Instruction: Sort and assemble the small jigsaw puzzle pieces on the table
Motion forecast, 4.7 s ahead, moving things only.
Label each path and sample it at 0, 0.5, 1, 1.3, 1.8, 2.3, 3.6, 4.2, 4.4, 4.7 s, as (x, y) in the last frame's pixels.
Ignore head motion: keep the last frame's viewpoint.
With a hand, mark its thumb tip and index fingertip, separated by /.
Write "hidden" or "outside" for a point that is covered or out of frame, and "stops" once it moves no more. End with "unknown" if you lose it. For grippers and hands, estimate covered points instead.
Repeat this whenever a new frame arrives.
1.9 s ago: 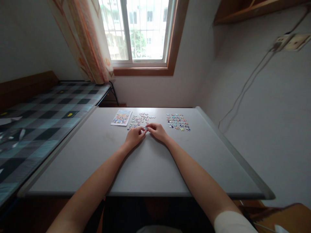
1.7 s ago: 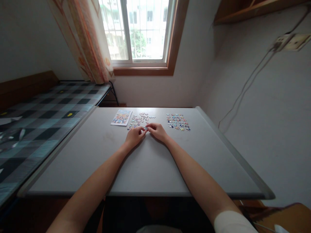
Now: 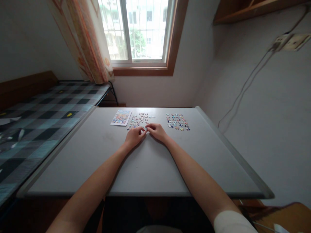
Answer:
small blue-green jigsaw piece: (146, 129) (146, 129) (146, 129) (146, 129) (152, 121) (156, 117) stops
right hand: (148, 129)/(145, 128) (148, 128)/(145, 128) (148, 128)/(145, 128) (148, 129)/(145, 128) (153, 121)/(152, 121) (157, 117)/(155, 116) (157, 117)/(155, 117) (157, 119)/(154, 118) (157, 120)/(155, 115) (154, 125)/(153, 123)

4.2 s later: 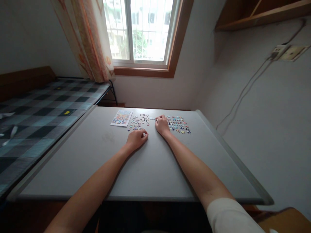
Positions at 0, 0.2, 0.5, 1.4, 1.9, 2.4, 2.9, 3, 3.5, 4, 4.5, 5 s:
right hand: (158, 121)/(155, 119) (158, 122)/(156, 117) (155, 126)/(154, 125) stops

